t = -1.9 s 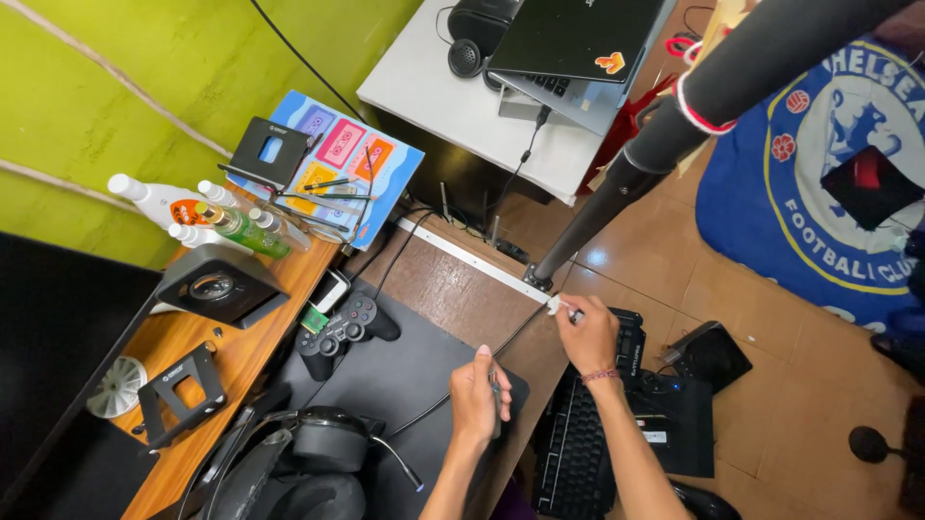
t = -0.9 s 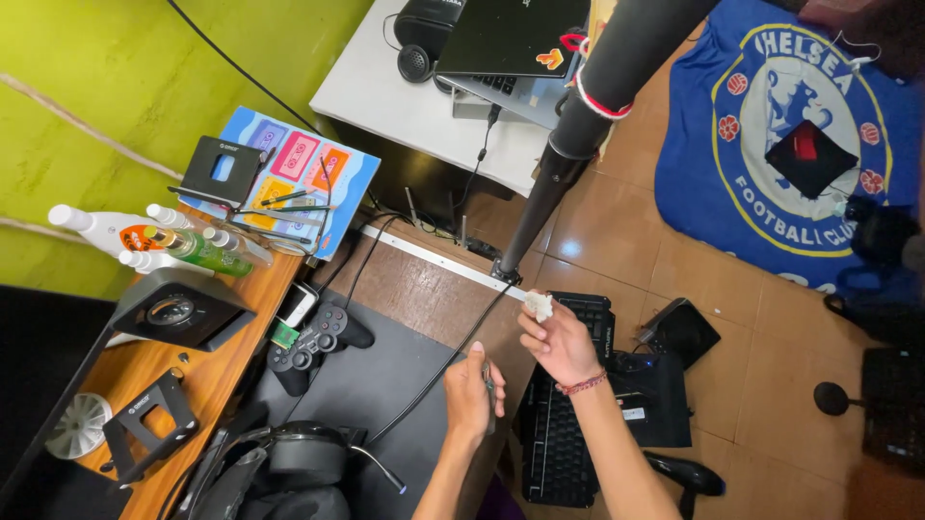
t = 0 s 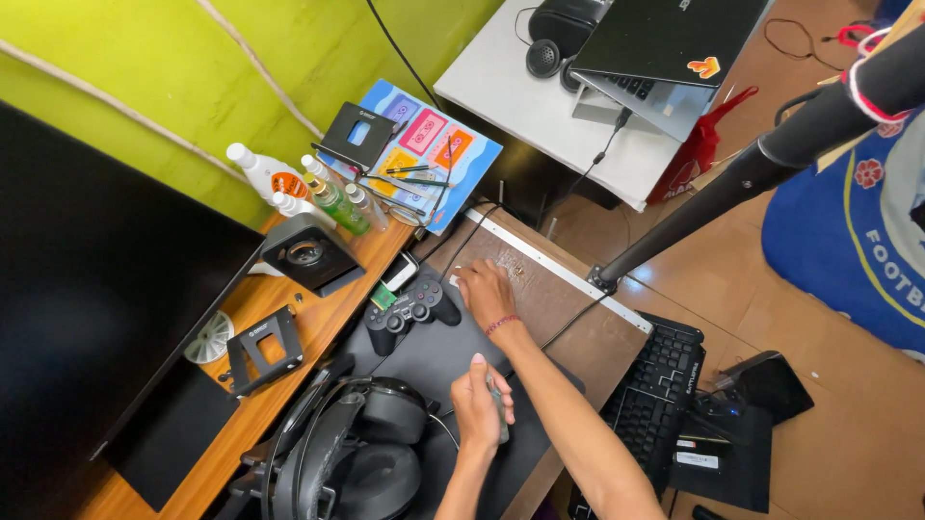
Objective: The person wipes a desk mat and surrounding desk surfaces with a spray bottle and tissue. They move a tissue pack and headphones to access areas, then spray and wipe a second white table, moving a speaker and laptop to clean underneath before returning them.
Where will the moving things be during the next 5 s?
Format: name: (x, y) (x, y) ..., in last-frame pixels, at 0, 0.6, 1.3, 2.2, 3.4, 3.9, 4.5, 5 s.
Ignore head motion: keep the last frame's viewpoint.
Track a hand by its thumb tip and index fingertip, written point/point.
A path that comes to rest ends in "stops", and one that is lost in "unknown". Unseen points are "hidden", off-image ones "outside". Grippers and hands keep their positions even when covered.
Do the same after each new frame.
small clear spray bottle: (500, 413) (493, 416) (497, 415) (499, 420) (511, 464) outside outside outside
small crumpled tissue wad: (455, 280) (518, 276) (466, 282) (499, 242) (506, 351) (453, 485) outside outside
left hand: (477, 356)/(506, 393) (471, 359)/(501, 397) (478, 355)/(506, 394) (478, 359)/(508, 399) (481, 397)/(518, 438) outside outside outside
right hand: (460, 280)/(454, 274) (525, 279)/(518, 269) (464, 281)/(463, 276) (495, 252)/(493, 253) (505, 353)/(500, 346) (455, 479)/(440, 474) outside outside

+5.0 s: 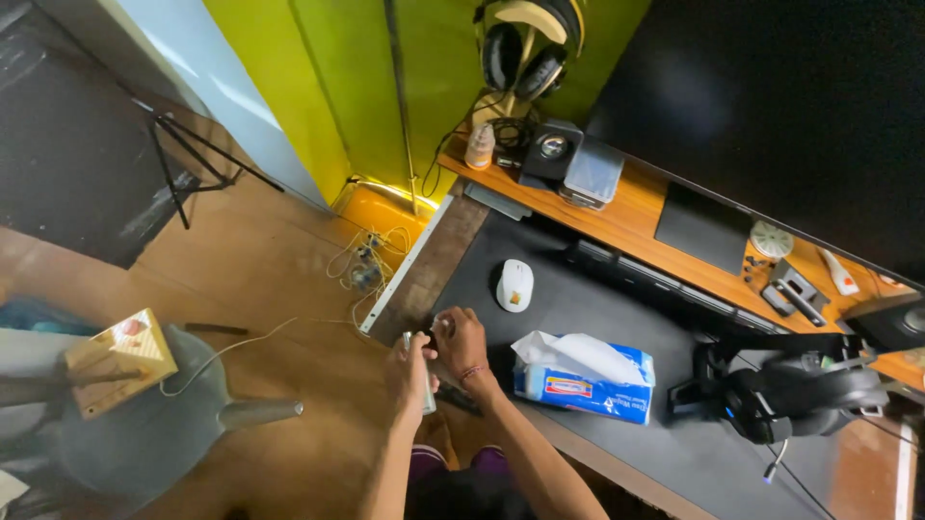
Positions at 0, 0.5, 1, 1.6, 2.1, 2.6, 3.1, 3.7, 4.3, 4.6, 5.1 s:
small clear spray bottle: (422, 378) (456, 382) (568, 381) (819, 487) outside outside outside (890, 510) (813, 514) (833, 498) (828, 474)
white tissue sheet: (578, 354) (578, 354) (616, 361) (797, 448) (832, 477) outside outside outside outside outside outside
left hand: (427, 335)/(428, 346) (453, 328)/(456, 348) (590, 366)/(589, 382) (846, 494)/(842, 495) outside outside outside outside outside/(853, 516) (893, 519)/(870, 490) (871, 492)/(869, 483)
right hand: (438, 324)/(441, 319) (465, 326)/(460, 308) (615, 366)/(620, 357) (904, 507)/(897, 504) outside/(911, 519) outside outside outside outside outside outside

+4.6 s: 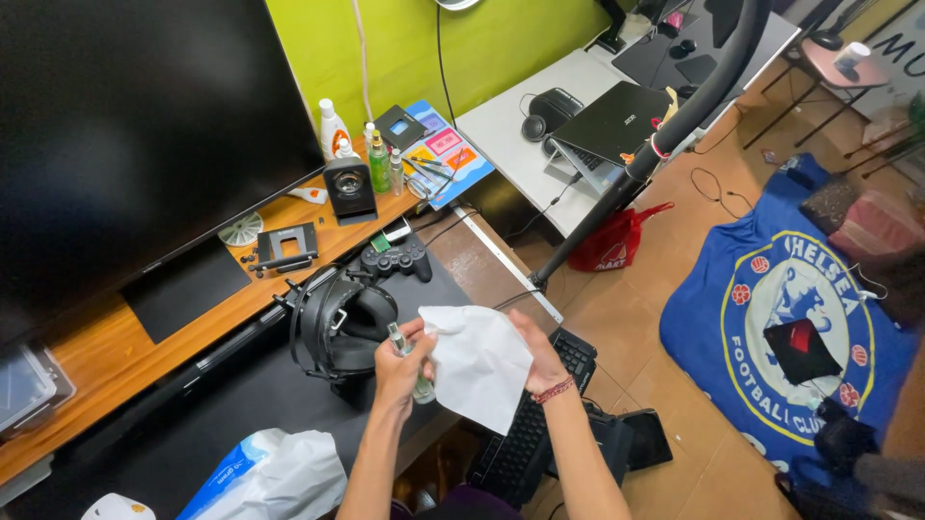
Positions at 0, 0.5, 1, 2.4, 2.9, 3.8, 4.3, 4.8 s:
small clear spray bottle: (410, 363) (397, 350) (397, 328) (435, 327) (410, 325) (395, 348) (407, 355) (418, 362)
white tissue sheet: (476, 361) (452, 340) (474, 333) (460, 352) (462, 333) (460, 335) (472, 312) (467, 298)
left hand: (434, 336)/(425, 322) (421, 329)/(418, 322) (429, 322)/(422, 320) (452, 345)/(445, 341) (442, 325)/(432, 317) (422, 324)/(422, 347) (427, 312)/(444, 353) (440, 318)/(455, 357)
right hand: (503, 308)/(475, 310) (485, 366)/(495, 310) (514, 311)/(520, 291) (454, 354)/(455, 307) (472, 318)/(471, 313) (457, 323)/(460, 315) (474, 302)/(475, 294) (470, 289)/(470, 279)

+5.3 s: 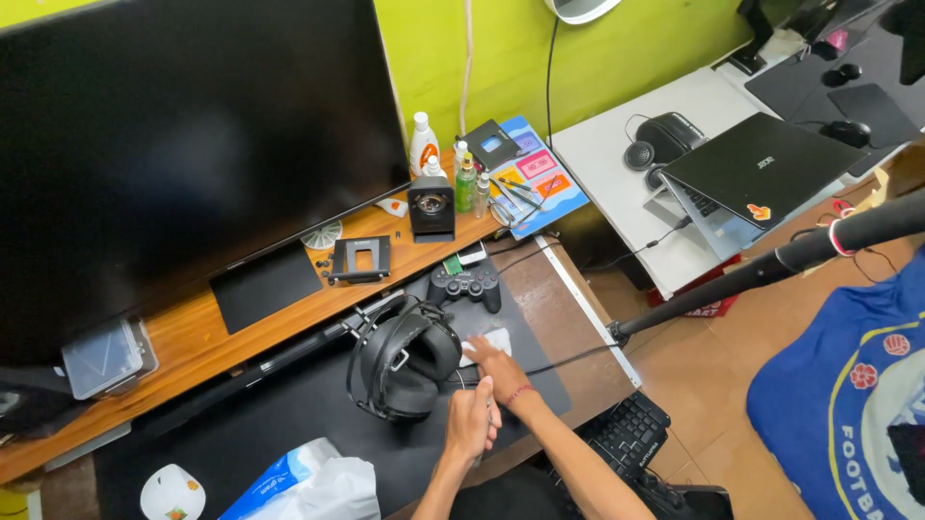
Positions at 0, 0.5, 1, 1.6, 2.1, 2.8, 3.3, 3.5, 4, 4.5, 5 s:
small clear spray bottle: (484, 429) (477, 427) (485, 425) (484, 418) (491, 425) (483, 433) (499, 436) (503, 445) (492, 457) (471, 474) (481, 489)
white tissue sheet: (487, 345) (473, 320) (472, 324) (457, 330) (488, 351) (456, 310) (522, 337) (512, 340) (500, 390) (504, 360) (543, 380)
left hand: (487, 379)/(498, 427) (479, 378)/(491, 425) (490, 371)/(500, 419) (490, 365)/(498, 412) (501, 368)/(506, 418) (487, 378)/(497, 425) (509, 380)/(514, 429) (516, 389)/(520, 440) (497, 402)/(505, 449) (480, 413)/(487, 464) (506, 428)/(502, 479)
right hand: (492, 367)/(461, 350) (468, 342)/(455, 318) (480, 334)/(468, 331) (456, 361)/(441, 340) (487, 374)/(479, 365) (461, 339)/(439, 319) (520, 358)/(513, 340) (516, 359)/(505, 340) (495, 429)/(486, 398) (485, 386)/(495, 358) (527, 403)/(531, 374)

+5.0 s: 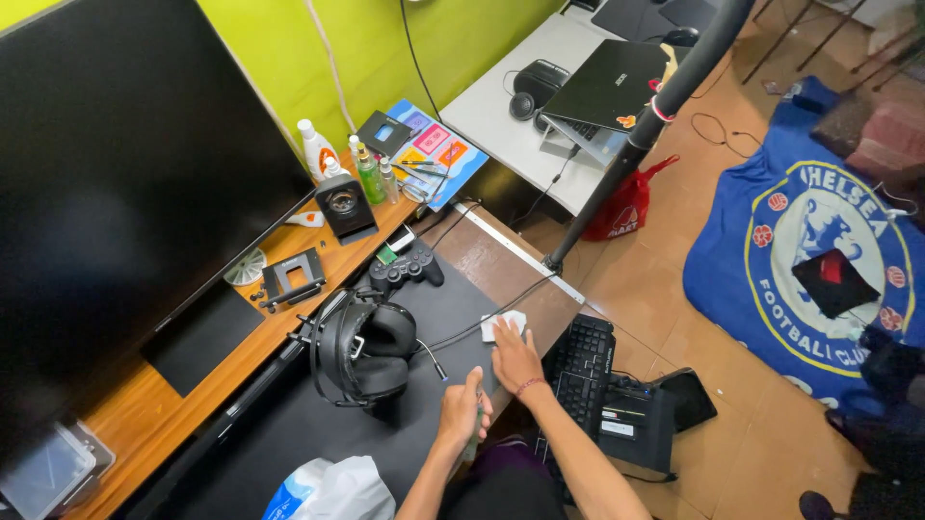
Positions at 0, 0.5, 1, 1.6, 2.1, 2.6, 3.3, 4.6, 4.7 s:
small clear spray bottle: (474, 429) (475, 472) (472, 457) (664, 474) (838, 490) outside outside outside outside
white tissue sheet: (503, 325) (517, 360) (497, 395) (685, 442) (870, 474) outside outside outside outside
left hand: (478, 369)/(489, 413) (476, 410)/(489, 460) (489, 418)/(485, 438) (690, 467)/(684, 463) (874, 488)/(859, 481) outside outside outside outside
right hand: (496, 350)/(491, 324) (527, 377)/(510, 358) (504, 392)/(494, 378) (682, 450)/(670, 427) (866, 483)/(852, 456) outside outside outside outside

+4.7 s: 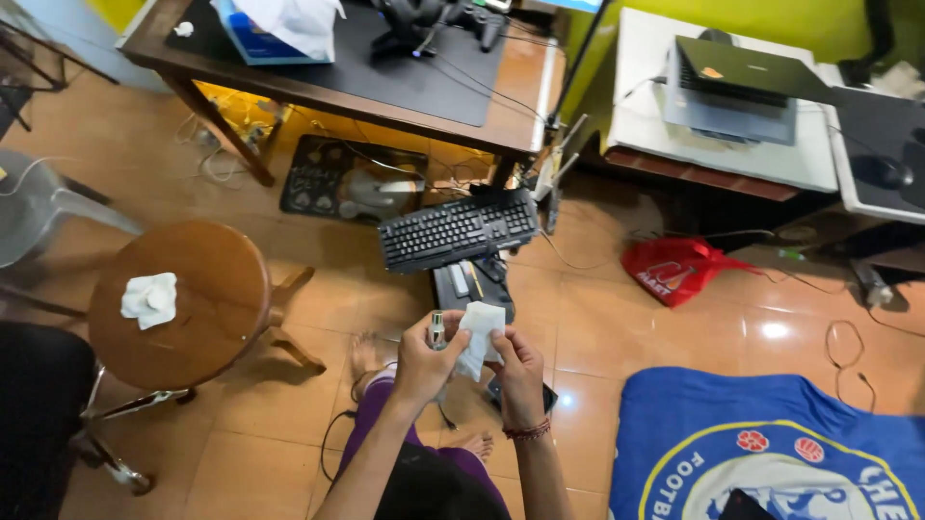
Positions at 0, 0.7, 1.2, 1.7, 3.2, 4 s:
small clear spray bottle: (437, 332) (249, 140) (214, 37) (222, 8) (374, 105) (704, 352)
white tissue sheet: (480, 334) (280, 131) (245, 20) (290, 11) (437, 116) (752, 394)
blue tissue pack: (275, 32) (275, 32) (275, 32) (287, 25) (424, 114) (727, 348)
left hand: (467, 330)/(465, 321) (270, 130)/(273, 138) (229, 20)/(237, 27) outside (396, 86)/(396, 92) (746, 345)/(727, 345)
right hand: (494, 330)/(484, 335) (280, 121)/(280, 127) (245, 12)/(248, 24) (281, 1)/(288, 11) (438, 104)/(435, 109) (773, 385)/(773, 384)

